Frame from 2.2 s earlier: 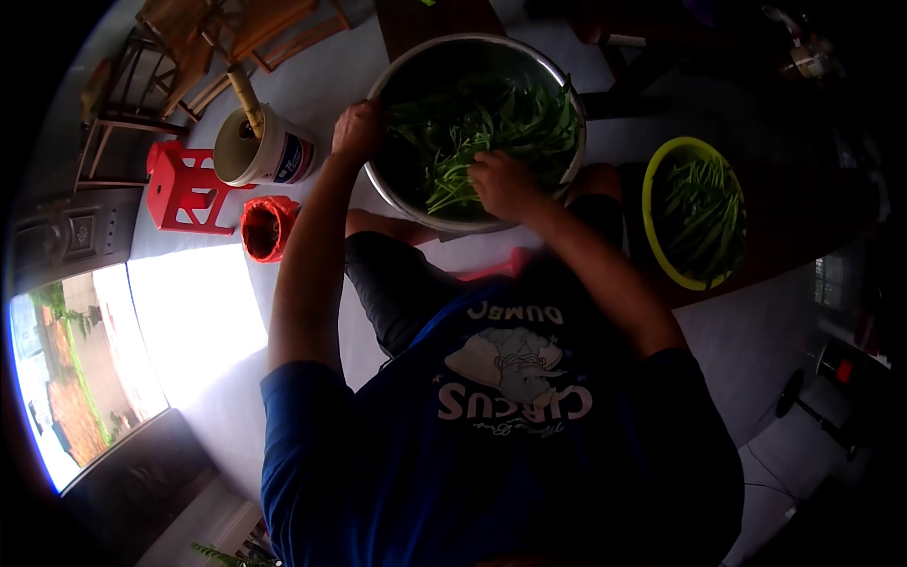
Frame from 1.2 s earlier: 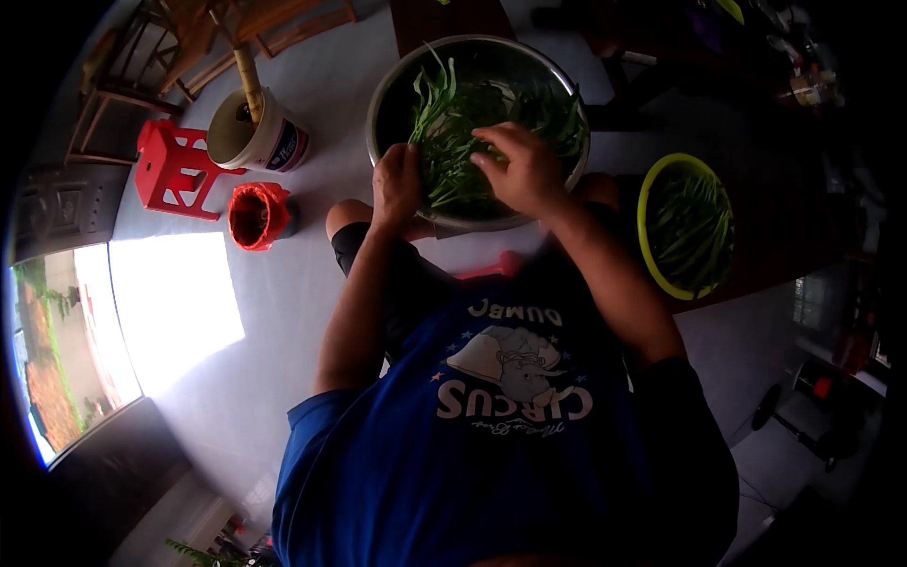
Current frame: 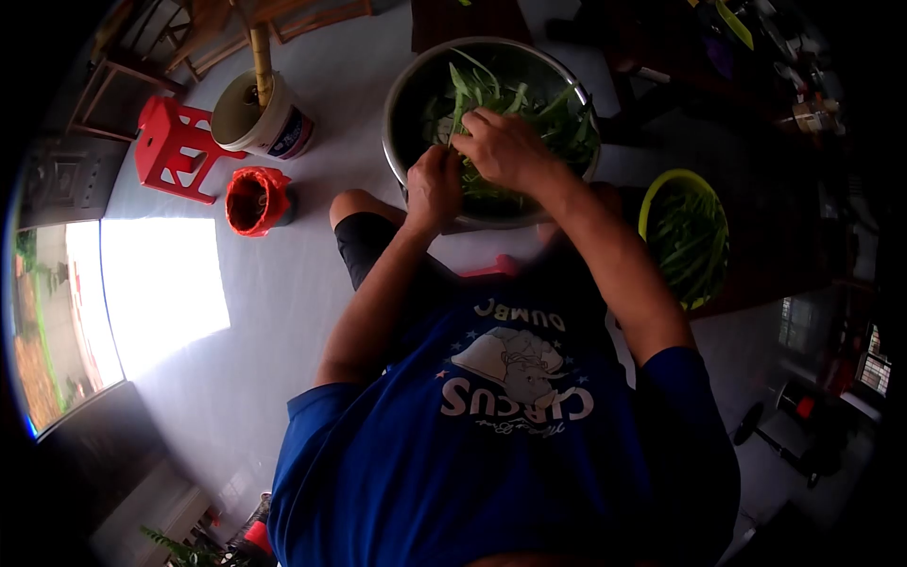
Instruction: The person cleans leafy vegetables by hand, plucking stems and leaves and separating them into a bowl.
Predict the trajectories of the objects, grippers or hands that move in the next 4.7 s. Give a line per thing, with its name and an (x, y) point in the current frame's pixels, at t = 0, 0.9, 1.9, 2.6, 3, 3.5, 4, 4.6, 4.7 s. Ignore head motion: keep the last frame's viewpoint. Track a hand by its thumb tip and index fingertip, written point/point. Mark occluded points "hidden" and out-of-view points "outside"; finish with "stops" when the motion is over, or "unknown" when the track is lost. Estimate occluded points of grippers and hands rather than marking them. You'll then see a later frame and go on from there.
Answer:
small bunch of water spinach: (468, 102) (463, 105) (462, 106) (469, 109) (479, 111) (586, 133) (733, 212) (696, 239) (697, 243)
left hand: (455, 156)/(452, 159) (438, 146)/(443, 153) (441, 145)/(457, 155) (450, 144)/(465, 155) (456, 142)/(473, 154) (435, 139)/(447, 146) (428, 138)/(438, 142) (441, 138)/(446, 144) (439, 138)/(446, 144)
right hand: (467, 143)/(462, 139) (532, 100)/(529, 82) (465, 136)/(460, 128) (470, 137)/(470, 133) (488, 126)/(485, 125) (619, 82)/(609, 82) (780, 187)/(772, 183) (734, 217)/(736, 222) (735, 222)/(741, 229)

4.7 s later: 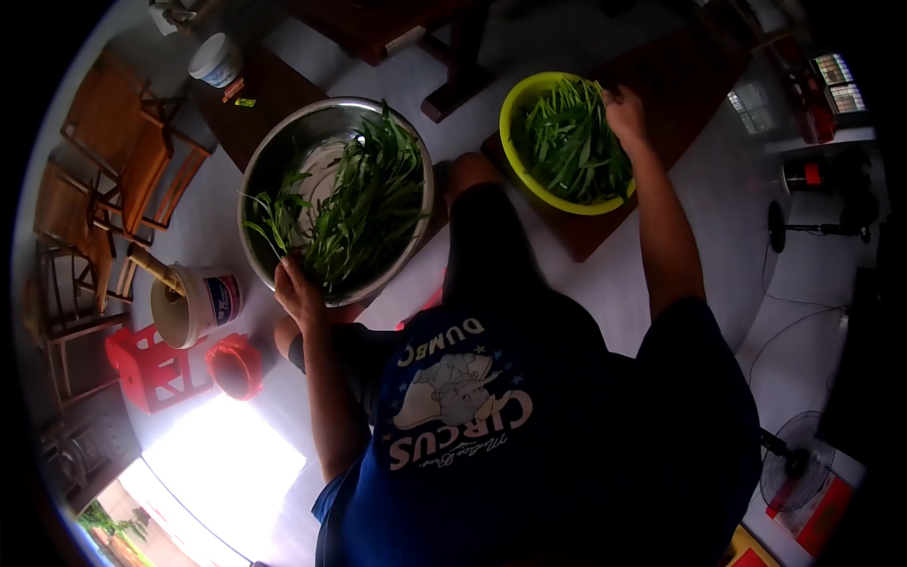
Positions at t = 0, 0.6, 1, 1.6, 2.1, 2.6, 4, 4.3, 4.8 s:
small bunch of water spinach: (584, 135) (550, 126) hidden hidden hidden hidden hidden hidden hidden
thin leafy water spinach sprigs: (278, 220) (270, 219) (283, 206) (303, 200) (319, 192) (290, 216) hidden hidden hidden
left hand: (283, 258)/(297, 252) (284, 255)/(295, 257) (295, 259)/(293, 253) (311, 268)/(303, 256) (323, 259)/(308, 254) (334, 273)/(329, 276) (288, 271)/(294, 259) stops
right hand: (603, 86)/(617, 86) (555, 117)/(579, 92) (390, 174)/(388, 162) (314, 199)/(312, 205) (324, 176)/(317, 174) (307, 166)/(310, 144) (322, 239)/(322, 234) (324, 245)/(322, 239) (328, 214)/(316, 208)

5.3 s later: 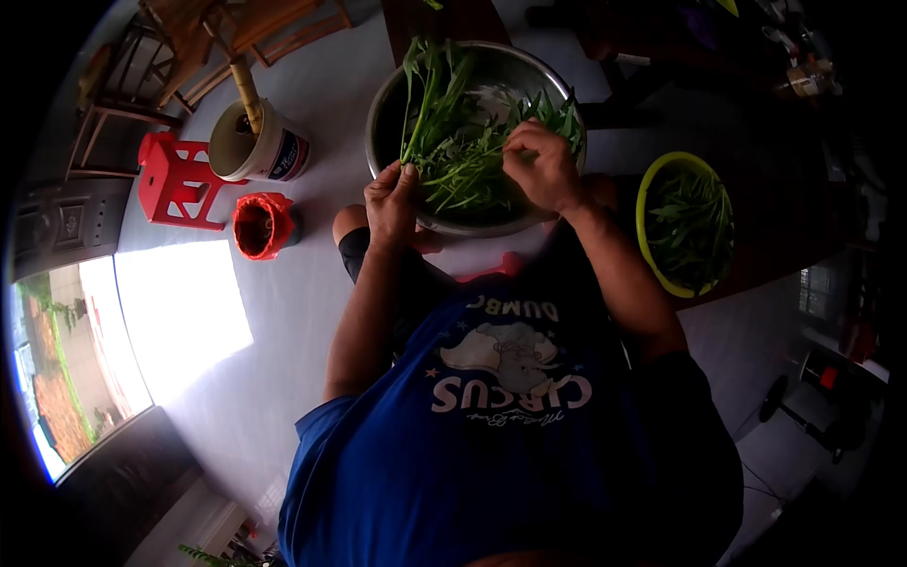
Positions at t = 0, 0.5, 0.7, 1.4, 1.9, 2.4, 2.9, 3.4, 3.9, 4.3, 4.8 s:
bunch of long water spinach stalks: (428, 99) (421, 100) (428, 93) (441, 104) (448, 98) (449, 95) (455, 95) (433, 102) (437, 104) (441, 103) (452, 97)
left hand: (409, 166)/(419, 158) (415, 170)/(419, 162) (422, 172)/(427, 164) (423, 169)/(426, 161) (427, 176)/(428, 169) (423, 173)/(423, 167) (420, 176)/(424, 167) (422, 168)/(424, 163) (426, 162)/(431, 159) (427, 163)/(429, 159) (435, 164)/(442, 161)
right hand: (507, 156)/(507, 156) (523, 108)/(520, 113) (477, 117)/(482, 113) (489, 136)/(491, 132) (486, 132)/(484, 122) (490, 145)/(485, 131) (499, 140)/(489, 131) (495, 134)/(492, 130) (477, 126)/(481, 122) (461, 165)/(465, 161) (478, 102)/(488, 109)

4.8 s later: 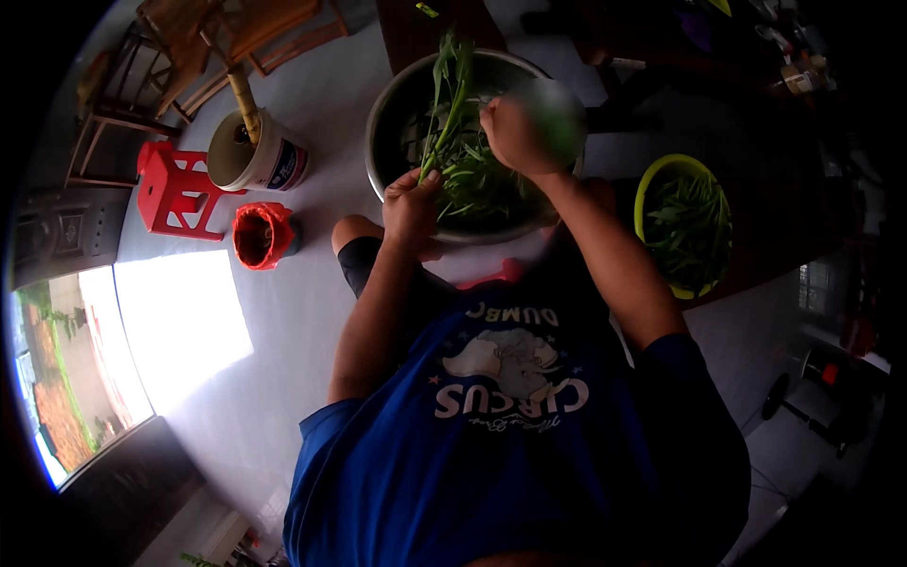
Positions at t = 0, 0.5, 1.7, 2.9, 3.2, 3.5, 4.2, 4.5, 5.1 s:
bunch of long water spinach stalks: (449, 105) (472, 105) (473, 124) (441, 125) (447, 127) (446, 130) (465, 164) (501, 143) (700, 189)
left hand: (434, 172)/(441, 169) (444, 170)/(443, 163) (427, 183)/(428, 181) (409, 161)/(419, 166) (417, 171)/(426, 160) (433, 173)/(439, 165) (459, 182)/(456, 180) (473, 190)/(469, 187) (458, 195)/(454, 192)
right hand: (476, 110)/(486, 117) (469, 108)/(473, 110) (499, 131)/(489, 121) (553, 61)/(563, 69) (503, 92)/(517, 91) (457, 152)/(457, 150) (466, 175)/(473, 171) (514, 141)/(514, 140) (757, 165)/(751, 158)

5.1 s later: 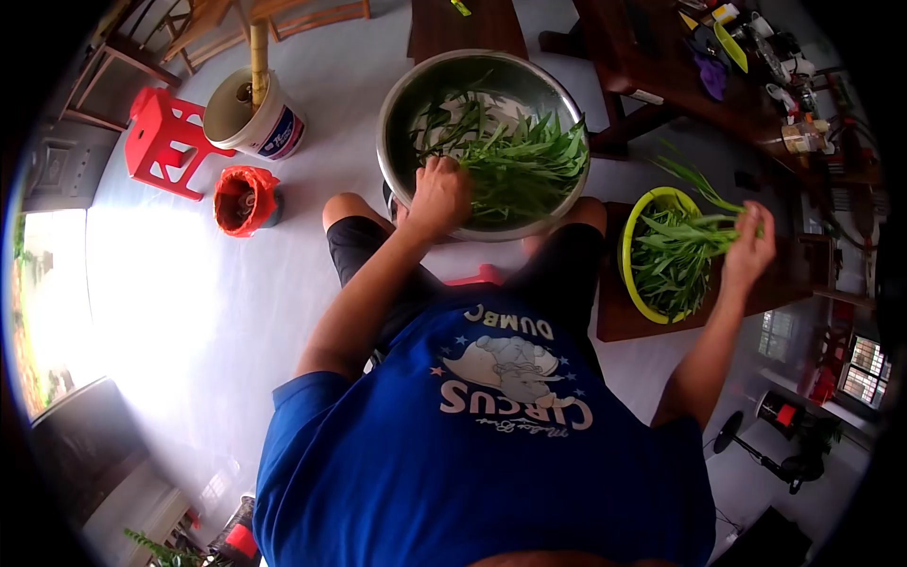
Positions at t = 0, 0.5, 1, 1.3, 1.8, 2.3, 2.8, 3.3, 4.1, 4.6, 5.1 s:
bunch of long water spinach stalks: (697, 220) (724, 292) (702, 302) (708, 294) (737, 287) (685, 257) (671, 250) hidden hidden hidden hidden
broad-leaved water spinach sprig: hidden (453, 117) (454, 103) (452, 82) (484, 77) (499, 82) (490, 75) (480, 60) (442, 123) (406, 93) (542, 198)
left hand: (463, 189)/(459, 186) (434, 133)/(425, 133) (441, 106)/(432, 108) (439, 79)/(434, 80) (480, 99)/(472, 92) (492, 105)/(485, 101) (490, 107)/(484, 101) (494, 94)/(483, 88) (478, 136)/(483, 136) (444, 107)/(441, 106) (555, 183)/(552, 180)
right hand: (752, 206)/(747, 200) (768, 278)/(765, 279) (740, 278)/(739, 279) (740, 268)/(739, 267) (775, 269)/(775, 266) (673, 247)/(680, 236) (671, 257)/(694, 239) (660, 215)/(660, 208) (525, 172)/(520, 186) (525, 155)/(535, 147) (551, 188)/(546, 188)

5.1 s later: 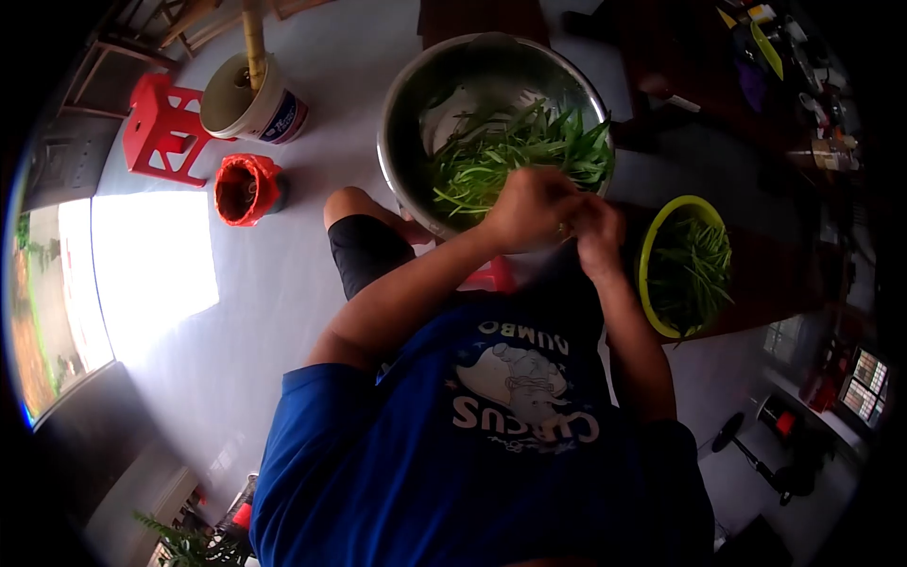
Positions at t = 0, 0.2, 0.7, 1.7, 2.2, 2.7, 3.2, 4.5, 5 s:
broad-leaved water spinach sprig: (560, 215) (541, 201) (533, 162) (600, 167) (564, 143) (528, 119) (535, 124) (552, 157) (670, 201)
short water spinach sprig: hidden hidden (478, 117) (474, 103) (489, 88) (511, 114) (516, 128) (537, 159) (677, 202)
left hand: (576, 204)/(573, 198) (525, 169)/(523, 167) (462, 147)/(447, 139) (462, 123)/(466, 120) (476, 130)/(473, 123) (483, 152)/(482, 140) (486, 161)/(487, 146) (486, 181)/(494, 169) (490, 169)/(472, 145)
right hand: (570, 203)/(565, 201) (570, 203)/(571, 195) (571, 184)/(570, 173) (663, 199)/(652, 189) (571, 144)/(562, 133) (523, 124)/(526, 118) (523, 148)/(524, 141) (580, 154)/(582, 155) (732, 195)/(726, 192)

